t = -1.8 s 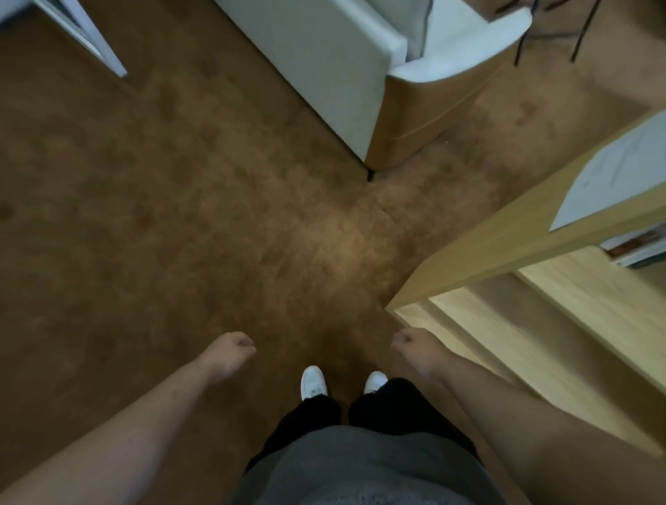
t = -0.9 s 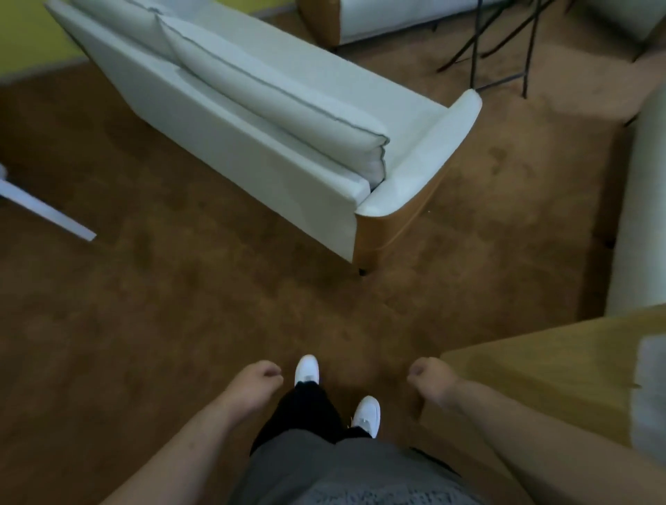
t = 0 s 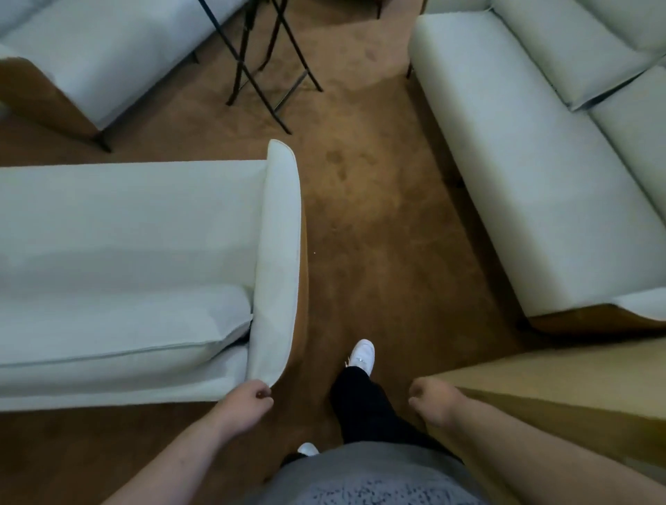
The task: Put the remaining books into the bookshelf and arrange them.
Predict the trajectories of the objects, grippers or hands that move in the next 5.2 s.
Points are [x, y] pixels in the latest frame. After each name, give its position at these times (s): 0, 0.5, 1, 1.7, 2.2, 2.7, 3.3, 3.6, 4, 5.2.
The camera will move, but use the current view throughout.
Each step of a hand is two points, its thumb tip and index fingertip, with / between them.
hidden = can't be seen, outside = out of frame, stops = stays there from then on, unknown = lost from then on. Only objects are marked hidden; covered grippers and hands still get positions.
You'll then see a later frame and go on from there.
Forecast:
left hand: [271, 398]/[273, 394] [301, 246]/[302, 250] [277, 114]/[279, 122] [270, 19]/[273, 26] [254, 19]/[261, 24] outside outside outside outside outside
right hand: [412, 402]/[408, 401] [411, 242]/[408, 243] [391, 107]/[391, 114] [376, 22]/[376, 28] outside outside outside outside outside outside

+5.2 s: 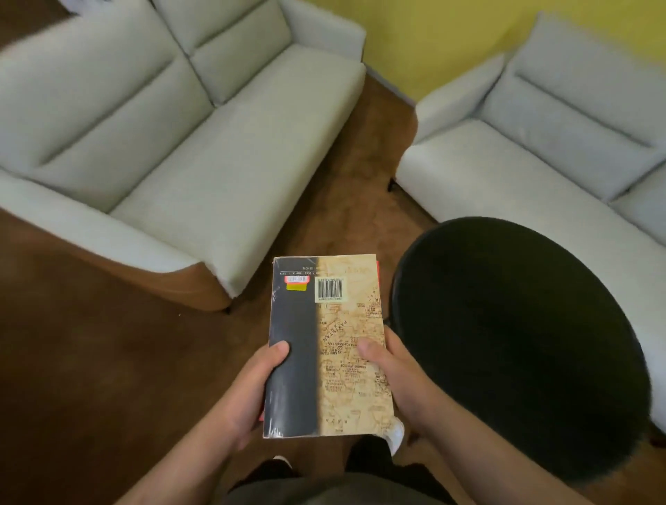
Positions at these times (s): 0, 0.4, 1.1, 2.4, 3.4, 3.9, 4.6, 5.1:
stack of books: [328, 346] [92, 373] outside outside outside outside outside outside
black and tan book: [328, 346] [65, 377] outside outside outside outside outside outside
left hand: [289, 348]/[306, 350] [15, 401]/[79, 387] outside outside outside outside outside outside
right hand: [353, 343]/[355, 324] [119, 357]/[132, 339] outside outside outside outside outside outside

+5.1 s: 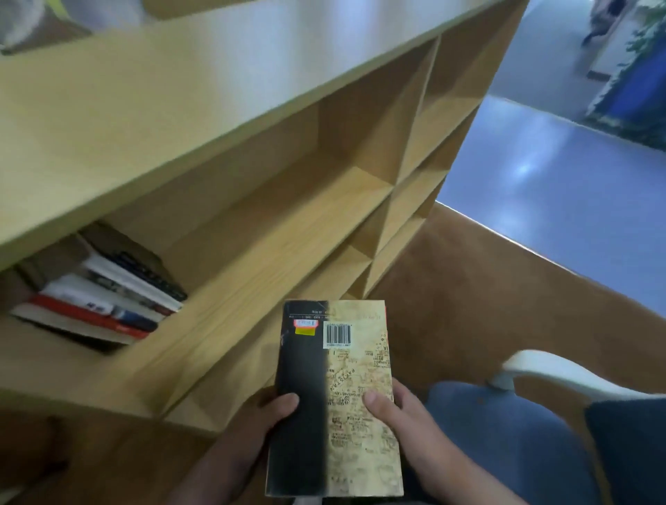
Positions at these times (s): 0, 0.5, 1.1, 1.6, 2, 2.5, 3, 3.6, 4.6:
stack of books: [335, 398] [312, 277] [247, 241] [297, 269] [307, 258] [302, 261] [264, 273] [244, 271] [273, 265]
pale gray-green book: hidden hidden hidden hidden hidden [272, 231] [242, 240] [222, 240] [242, 212]
pink and white book: hidden hidden hidden hidden hidden [240, 241] [209, 249] [192, 247] [205, 253]
black and tan book: [335, 398] [313, 274] [246, 243] [251, 253] [240, 253] [222, 267] [179, 275] [167, 271] [157, 262]
left hand: [303, 407]/[309, 405] [312, 320]/[291, 321] [236, 272]/[206, 258] [239, 275]/[206, 254] [214, 276]/[179, 272] [259, 268]/[203, 248] [194, 269]/[153, 273] [203, 276]/[137, 257] [208, 286]/[176, 253]
right hand: [360, 402]/[354, 381] [338, 282]/[321, 280] [262, 237]/[256, 218] [254, 246]/[238, 207] [264, 230]/[245, 192] [252, 260]/[236, 223] [227, 278]/[205, 215] [209, 284]/[183, 212] [241, 209]/[229, 204]

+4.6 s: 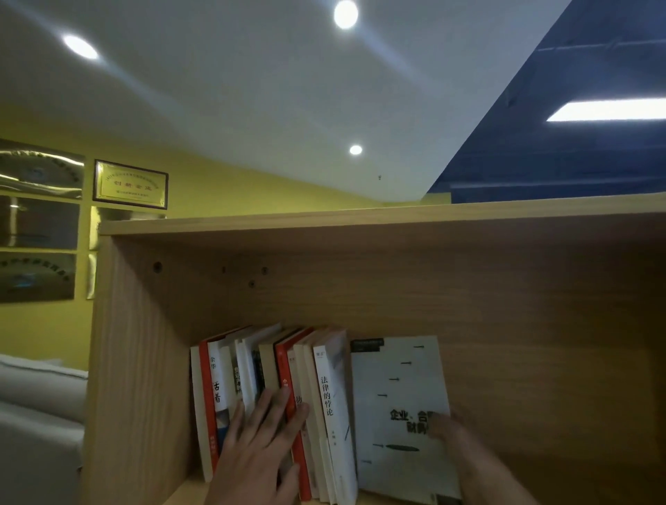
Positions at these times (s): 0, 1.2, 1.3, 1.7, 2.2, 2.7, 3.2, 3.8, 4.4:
pale gray-green book: [404, 419] [354, 424] [353, 426] [346, 422] [340, 420] stops
pink and white book: [316, 416] [316, 416] [316, 416] [316, 416] [316, 416] [316, 416] [327, 425] [325, 425] [301, 440]
left hand: [302, 488]/[306, 409] [341, 403]/[336, 406] [323, 413]/[321, 401] [314, 461]/[278, 387] [325, 377]/[303, 318] [329, 365]/[319, 333] [328, 351]/[316, 340] [328, 380]/[314, 338] [299, 440]/[281, 403]
right hand: [423, 438]/[413, 423] [347, 464]/[356, 407] [342, 465]/[357, 409] [331, 460]/[354, 397] [329, 473]/[356, 397] [338, 465]/[356, 398] [341, 469]/[355, 398] [347, 468]/[357, 402] [348, 466]/[357, 402]

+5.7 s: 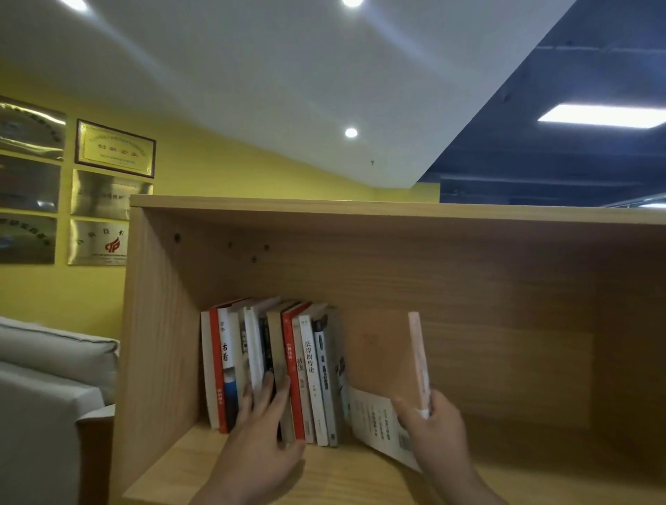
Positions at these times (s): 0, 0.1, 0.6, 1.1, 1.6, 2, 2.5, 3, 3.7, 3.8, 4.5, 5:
pink and white book: [387, 385] [367, 377] [334, 381] [322, 384] stops
black and tan book: [280, 364] [280, 364] [280, 364] [280, 364] [282, 387] [271, 394] [323, 441] [349, 388] [348, 379] [345, 378] stops
white paperback book: [255, 354] [255, 354] [255, 354] [255, 354] [255, 354] [255, 354] [255, 354] [255, 354] [255, 354] [255, 354] [261, 379] [254, 382]
left hand: [310, 433]/[284, 366] [305, 429]/[281, 364] [303, 429]/[284, 367] [291, 326]/[277, 296] [280, 334]/[281, 307] [268, 378]/[260, 364] [302, 388]/[307, 376] [324, 340]/[311, 335] [303, 385]/[280, 359] [307, 390]/[283, 352] [266, 337]/[243, 297] [254, 358]/[240, 334]
right hand: [393, 398]/[401, 396] [370, 396]/[377, 395] [320, 425]/[341, 371] [318, 419]/[344, 372] [321, 419]/[344, 374] [323, 419]/[344, 376] [362, 366]/[360, 362] [380, 413]/[402, 392] [334, 409]/[345, 364] [329, 411]/[345, 364] [318, 428]/[352, 359] [319, 423]/[349, 361]

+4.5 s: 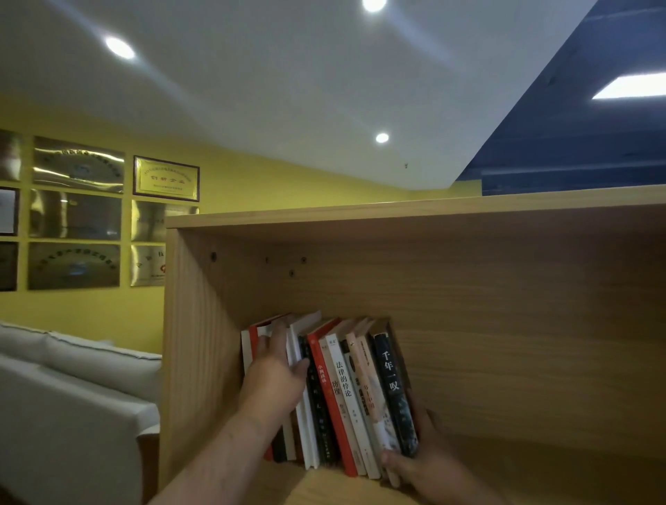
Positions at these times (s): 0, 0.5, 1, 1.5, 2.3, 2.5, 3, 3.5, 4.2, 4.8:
white paperback book: [304, 404] [300, 409] [265, 452] [511, 421] [416, 413] [411, 410] [405, 396] stops
left hand: [307, 356]/[281, 314] [296, 380]/[280, 354] [227, 435]/[228, 413] outside/[350, 479] outside/[342, 483] outside/[344, 487] outside/[349, 490] [300, 386]/[297, 326] [266, 362]/[270, 323] [280, 348]/[281, 337]
right hand: [370, 461]/[402, 378] [371, 455]/[400, 381] [394, 415]/[406, 388] [521, 414]/[518, 400] [413, 423]/[418, 398] [407, 424]/[415, 396] [393, 446]/[415, 394] [391, 458]/[408, 396] [385, 456]/[401, 394] [386, 461]/[403, 398]

